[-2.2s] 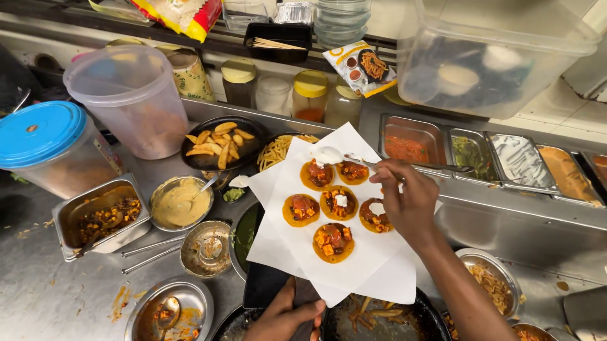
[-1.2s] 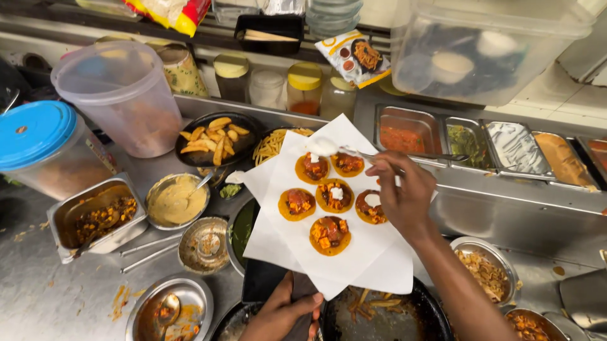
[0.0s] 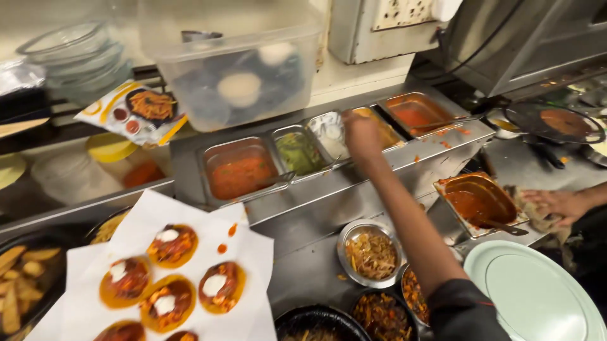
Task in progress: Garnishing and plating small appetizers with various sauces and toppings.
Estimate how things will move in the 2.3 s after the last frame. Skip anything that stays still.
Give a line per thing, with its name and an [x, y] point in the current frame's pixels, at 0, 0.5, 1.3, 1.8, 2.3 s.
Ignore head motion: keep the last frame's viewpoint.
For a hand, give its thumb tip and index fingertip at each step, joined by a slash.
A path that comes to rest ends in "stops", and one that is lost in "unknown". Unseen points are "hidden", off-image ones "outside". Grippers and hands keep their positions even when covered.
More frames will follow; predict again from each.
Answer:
metal sour cream spoon: hidden [366, 131] [213, 243] [211, 252] [222, 225]
right hand: [352, 122]/[351, 120] [397, 127]/[394, 126] [228, 246]/[223, 242] [220, 270]/[216, 261] [247, 223]/[239, 223]

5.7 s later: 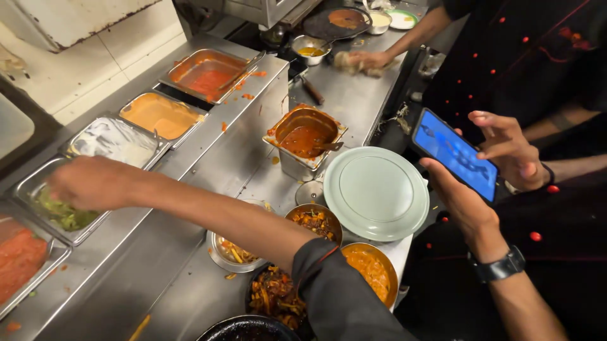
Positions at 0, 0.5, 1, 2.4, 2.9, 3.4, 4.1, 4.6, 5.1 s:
metal guacamole spoon: hidden [133, 164] [39, 267] outside outside outside outside outside hidden
right hand: [70, 200]/[68, 196] [165, 144]/[159, 148] [83, 219]/[79, 222] outside outside outside outside unknown

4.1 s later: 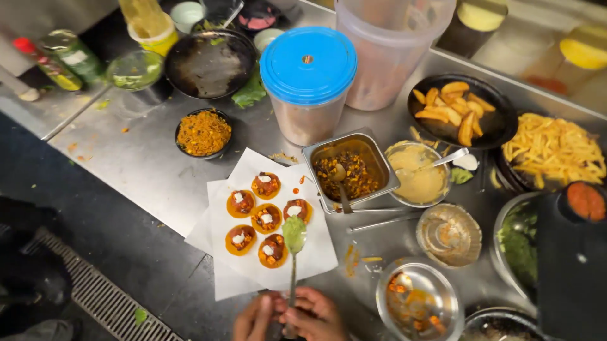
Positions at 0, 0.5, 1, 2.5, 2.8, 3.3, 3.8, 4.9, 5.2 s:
metal guacamole spoon: [293, 270] [278, 262] [277, 251] [248, 212] [246, 202] [239, 196] [218, 218] [226, 218] [214, 212]
left hand: [264, 302]/[267, 296] [267, 280]/[274, 287] [268, 265]/[272, 273] [242, 222]/[245, 232] [241, 210]/[243, 220] [234, 210]/[243, 215] [214, 235]/[223, 236] [218, 230]/[226, 226] [210, 228]/[218, 227]
right hand: [292, 314]/[287, 292] [321, 265]/[315, 244] [310, 249]/[300, 227] [274, 197]/[260, 182] [274, 191]/[261, 180] [274, 190]/[266, 184] [275, 190]/[267, 184] [251, 208]/[237, 199] [251, 209]/[241, 202]

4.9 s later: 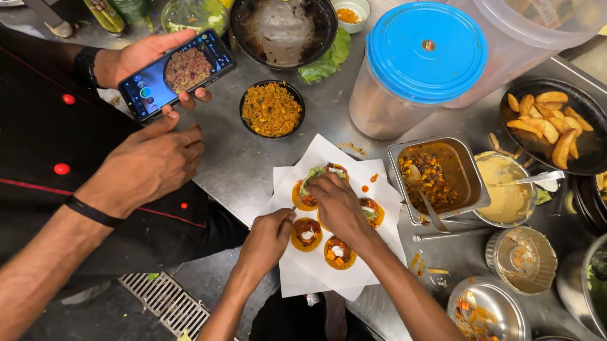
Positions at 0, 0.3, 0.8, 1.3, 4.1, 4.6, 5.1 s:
metal guacamole spoon: [295, 206] [282, 196] [278, 206] [276, 203] outside outside [419, 321]
left hand: [288, 219]/[293, 214] [278, 215]/[282, 212] [274, 222]/[283, 223] [272, 224]/[282, 223] unknown
right hand: [323, 199]/[309, 187] [322, 200]/[311, 190] [323, 195]/[312, 185] [325, 190]/[317, 181] outside outside outside/[465, 318]

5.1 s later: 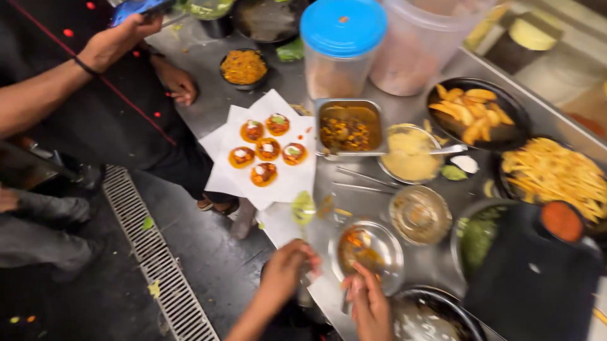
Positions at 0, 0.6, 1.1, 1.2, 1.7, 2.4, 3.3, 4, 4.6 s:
metal guacamole spoon: [303, 242] [255, 206] [253, 195] [250, 194] [245, 190] [262, 183] [263, 157] [264, 168] outside
left hand: [309, 251]/[316, 255] [253, 214]/[256, 224] [250, 202]/[254, 213] [248, 202]/[253, 213] [242, 200]/[248, 209] [262, 190]/[267, 196] [257, 169]/[262, 171] [265, 172]/[275, 176] [560, 324]/[580, 287]
right hand: [354, 281]/[357, 261] [277, 188]/[265, 173] [280, 187]/[271, 180] [279, 187]/[271, 179] [277, 184]/[272, 179] [287, 168]/[278, 152] [289, 163]/[284, 157] [300, 178]/[299, 177] outside

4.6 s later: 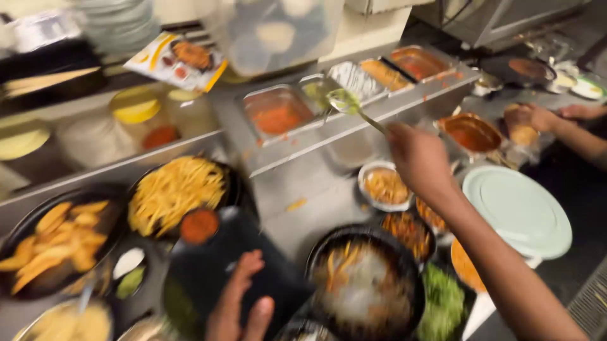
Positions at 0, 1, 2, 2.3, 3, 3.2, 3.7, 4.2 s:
metal guacamole spoon: [373, 123] [362, 110] [355, 112] [365, 110] outside outside outside outside
left hand: [263, 291]/[244, 249] [278, 186]/[227, 160] [275, 175]/[232, 158] [281, 180]/[238, 161] outside outside outside outside
right hand: [386, 146]/[380, 143] [382, 109]/[373, 110] [373, 117]/[365, 116] [384, 125]/[372, 123] outside outside outside outside

